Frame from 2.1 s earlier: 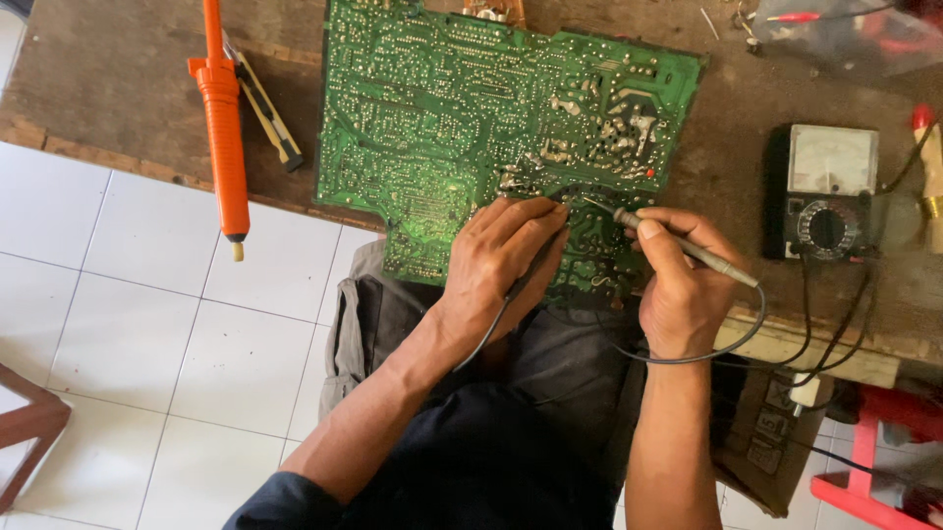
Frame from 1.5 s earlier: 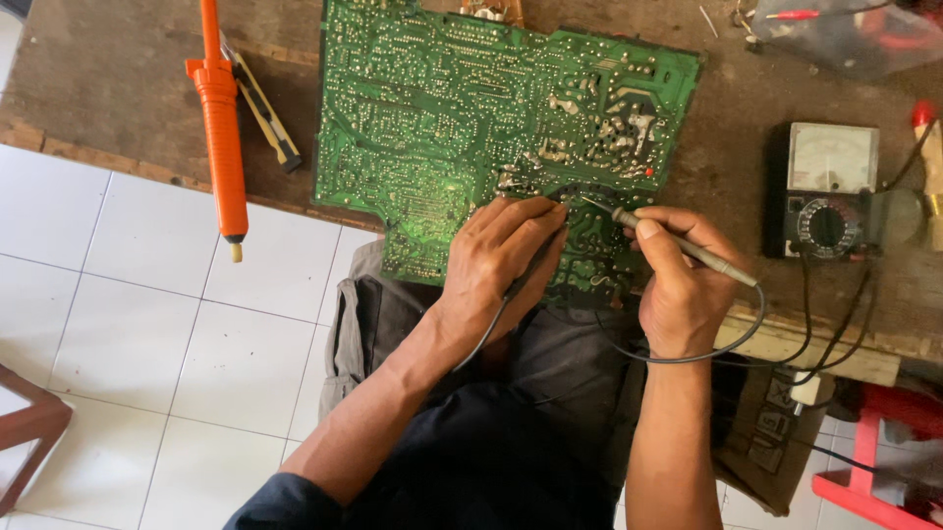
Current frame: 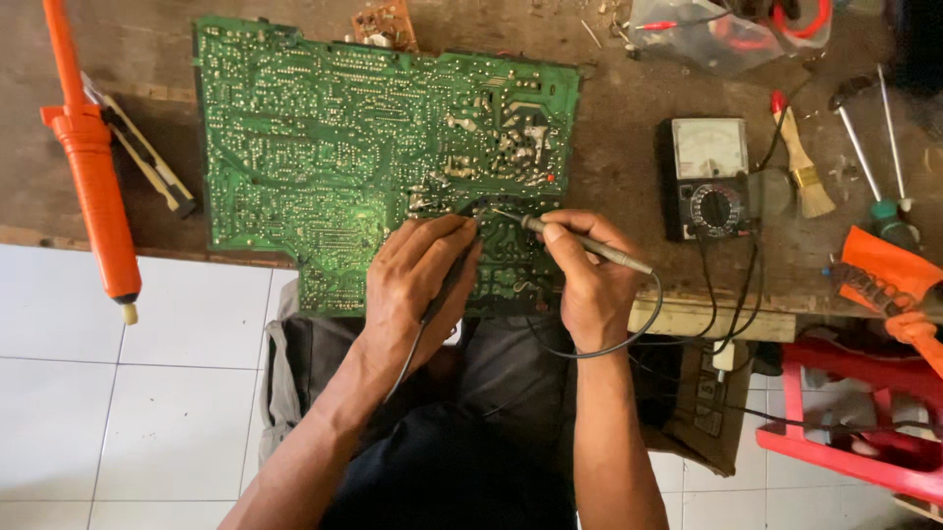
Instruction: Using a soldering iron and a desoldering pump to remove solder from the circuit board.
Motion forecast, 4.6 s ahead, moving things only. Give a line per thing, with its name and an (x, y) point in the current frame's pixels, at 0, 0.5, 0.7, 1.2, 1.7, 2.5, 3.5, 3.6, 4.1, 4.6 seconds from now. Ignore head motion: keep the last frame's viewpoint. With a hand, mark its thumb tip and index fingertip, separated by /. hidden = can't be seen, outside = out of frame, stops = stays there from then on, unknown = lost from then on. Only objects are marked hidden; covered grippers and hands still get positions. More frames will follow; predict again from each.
large green circuit board: (386, 165) (386, 165) (386, 165) (386, 165) (386, 165) (386, 165) (401, 175) (399, 175) (399, 175) (409, 174)
gray multimeter probe: (584, 243) (584, 243) (583, 241) (586, 241) (581, 240) (624, 258) (624, 208) (626, 208) stops
black multimeter probe: (448, 283) (448, 277) (447, 280) (447, 281) (447, 280) (431, 310) (163, 215) stops
left hand: (481, 246)/(481, 234) (481, 245)/(478, 231) (480, 244)/(477, 231) (477, 241)/(477, 232) (480, 245)/(480, 231) (461, 286)/(457, 269) (178, 162)/(182, 141) stops
right hand: (547, 227)/(547, 218) (547, 225)/(546, 217) (549, 225)/(548, 215) (551, 227)/(553, 217) (547, 224)/(546, 215) (607, 242)/(603, 226) (604, 188)/(609, 167) stops

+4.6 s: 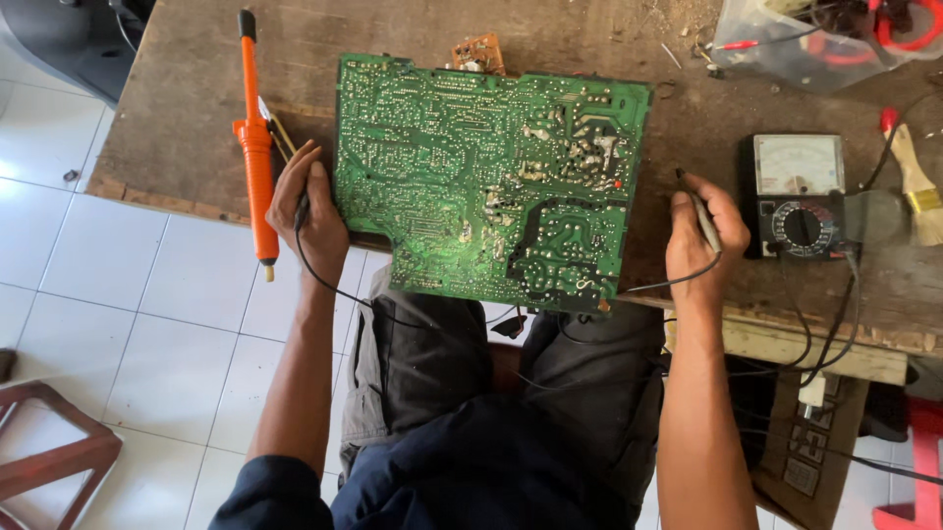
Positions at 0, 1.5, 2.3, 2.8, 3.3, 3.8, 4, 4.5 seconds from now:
gray multimeter probe: (703, 218) (703, 219) (723, 223) (627, 282) (625, 276) (619, 284) stops
right hand: (680, 196)/(685, 181) (682, 197)/(685, 184) (701, 207)/(713, 186) (594, 268)/(596, 254) (599, 256)/(601, 242) (586, 264)/(588, 248) stops

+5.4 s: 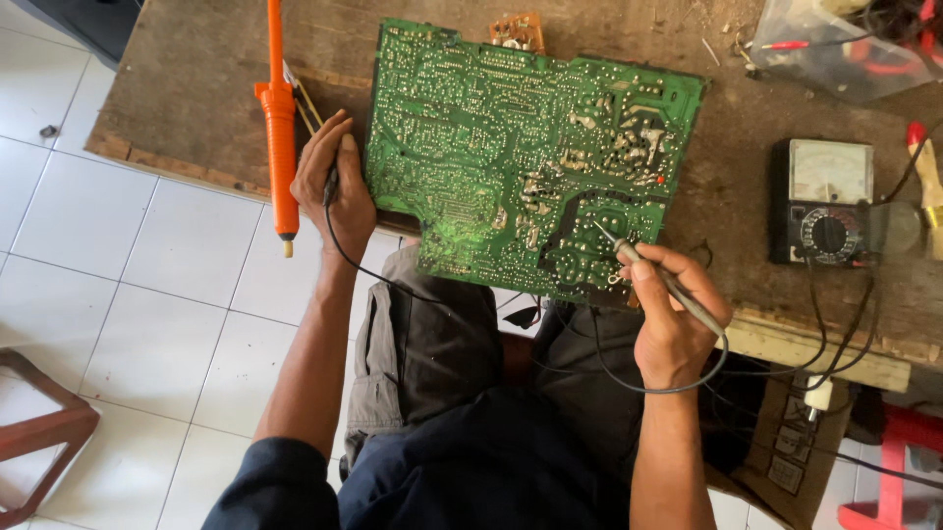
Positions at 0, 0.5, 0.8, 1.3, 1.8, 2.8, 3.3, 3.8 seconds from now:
large green circuit board: (529, 160) (527, 162) (521, 165) (525, 168) (524, 168) (649, 125) (866, 193) (846, 215)
gray multimeter probe: (665, 281) (710, 290) (705, 303) (683, 310) (680, 316) (737, 329) hidden hidden
black multimeter probe: (332, 180) (332, 182) (317, 185) (360, 315) (386, 295) (570, 368) (786, 463) (643, 388)
left hand: (349, 139)/(354, 123) (349, 135)/(353, 122) (324, 135)/(317, 107) (391, 267)/(390, 247) (432, 263)/(438, 250) (620, 302)/(615, 230) (799, 381)/(858, 333) (637, 356)/(684, 312)
right hand: (635, 263)/(638, 248) (695, 267)/(692, 239) (676, 274)/(681, 258) (650, 294)/(664, 271) (644, 296)/(664, 266) (701, 298)/(719, 275) outside outside

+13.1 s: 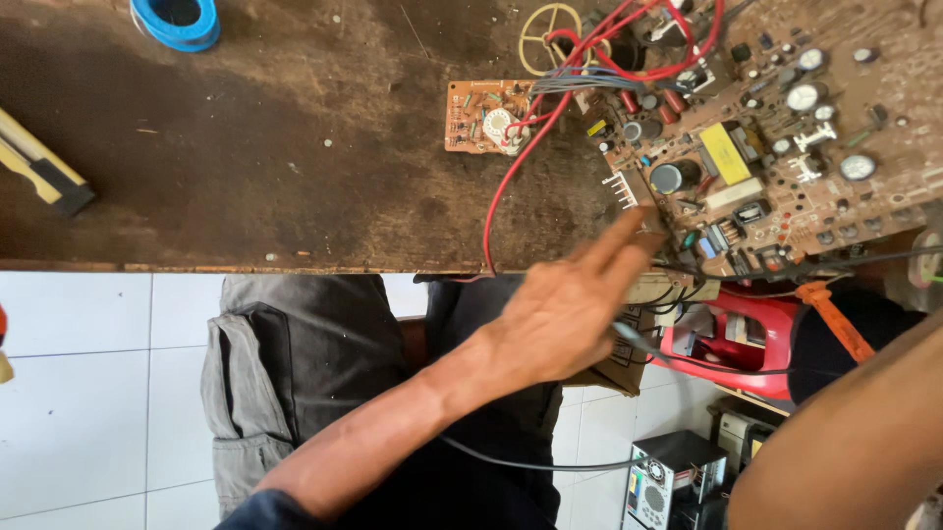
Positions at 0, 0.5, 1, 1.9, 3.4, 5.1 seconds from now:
large green circuit board: hidden hidden (755, 161) (415, 138) (405, 183) (405, 183)
gray multimeter probe: hidden hidden hidden (502, 435) (577, 328) (607, 157)
black multimeter probe: (626, 333) (495, 167) (502, 246) (72, 427) (449, 422) (584, 157)
left hand: (592, 323)/(652, 240) (508, 191)/(524, 99) (586, 256)/(556, 182) (44, 379)/(29, 254) (468, 393)/(449, 375) unknown

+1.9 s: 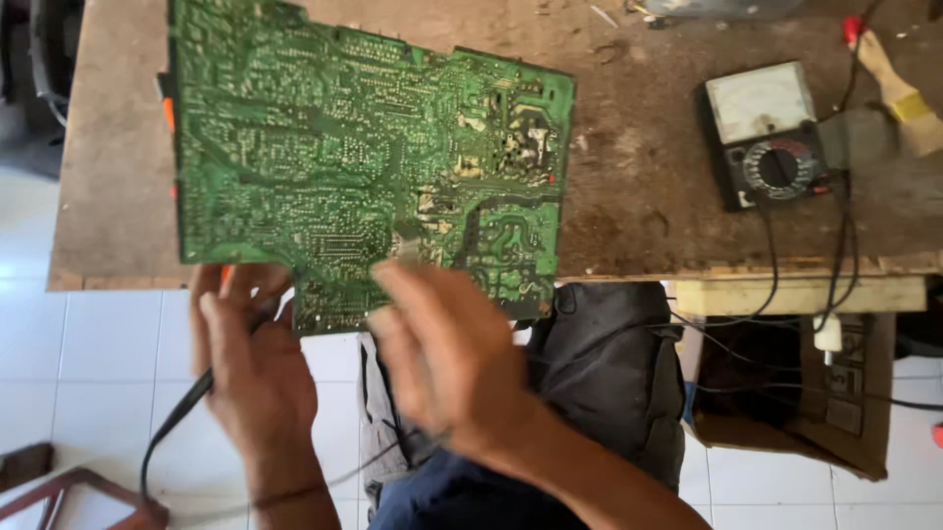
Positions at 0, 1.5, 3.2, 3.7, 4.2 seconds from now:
large green circuit board: (376, 169) (376, 197) stops
gray multimeter probe: (420, 346) (602, 314) (635, 156) stops
black multimeter probe: (236, 342) (528, 428) (601, 161) stops
orange desoldering pump: (168, 115) (168, 115) hidden (146, 381) (381, 297)
left hand: (211, 298)/(221, 255) (529, 392)/(513, 376) unknown
right hand: (389, 312)/(392, 269) (618, 317)/(597, 287) outside unknown

